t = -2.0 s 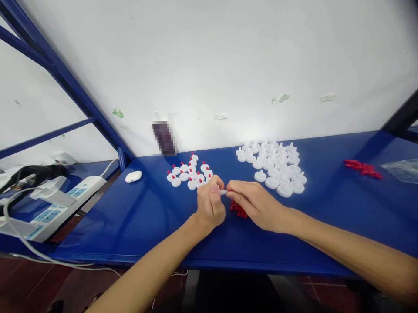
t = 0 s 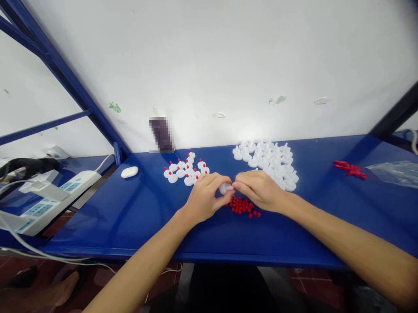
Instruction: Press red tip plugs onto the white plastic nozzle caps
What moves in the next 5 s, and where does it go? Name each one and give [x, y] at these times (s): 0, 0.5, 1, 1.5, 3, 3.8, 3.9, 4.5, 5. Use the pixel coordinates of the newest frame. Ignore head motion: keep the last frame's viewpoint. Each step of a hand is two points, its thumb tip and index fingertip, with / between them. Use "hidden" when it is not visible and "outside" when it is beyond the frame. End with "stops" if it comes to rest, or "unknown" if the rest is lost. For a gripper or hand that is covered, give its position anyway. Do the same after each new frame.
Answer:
white plastic nozzle cap: [225, 188] [208, 183] [205, 180] [209, 187] hidden hidden hidden hidden [202, 182]
white plastic nozzle cap: [256, 171] [256, 171] [239, 176] [231, 183] [224, 184] [219, 184] [219, 183] [218, 188] [220, 187]
left hand: [230, 190]/[230, 186] [217, 183]/[214, 182] [212, 177]/[208, 181] [213, 181]/[209, 184] [228, 186]/[225, 187] [225, 186]/[221, 191] [224, 185]/[221, 191] [218, 182]/[215, 196] [221, 181]/[215, 198]
right hand: [233, 181]/[243, 191] [251, 166]/[257, 168] [243, 169]/[246, 176] [234, 176]/[238, 182] [234, 192]/[230, 196] [230, 179]/[228, 178] [229, 180]/[228, 179] [229, 190]/[227, 191] [232, 187]/[228, 186]

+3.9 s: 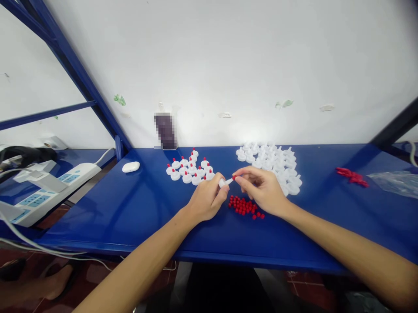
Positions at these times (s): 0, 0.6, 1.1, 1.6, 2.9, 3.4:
white plastic nozzle cap: [224, 183] [223, 187] [225, 187] [225, 193] [225, 197] [228, 195]
small red tip plug: [234, 177] [233, 186] [234, 184] hidden hidden hidden
left hand: [228, 185]/[225, 190] [224, 181]/[219, 195] [226, 180]/[218, 197] [229, 185]/[216, 200] [232, 194]/[219, 205] [231, 185]/[221, 201]
right hand: [234, 179]/[232, 179] [234, 189]/[231, 190] [237, 186]/[232, 186] [234, 194]/[235, 196] [234, 201]/[244, 209] [235, 194]/[233, 194]

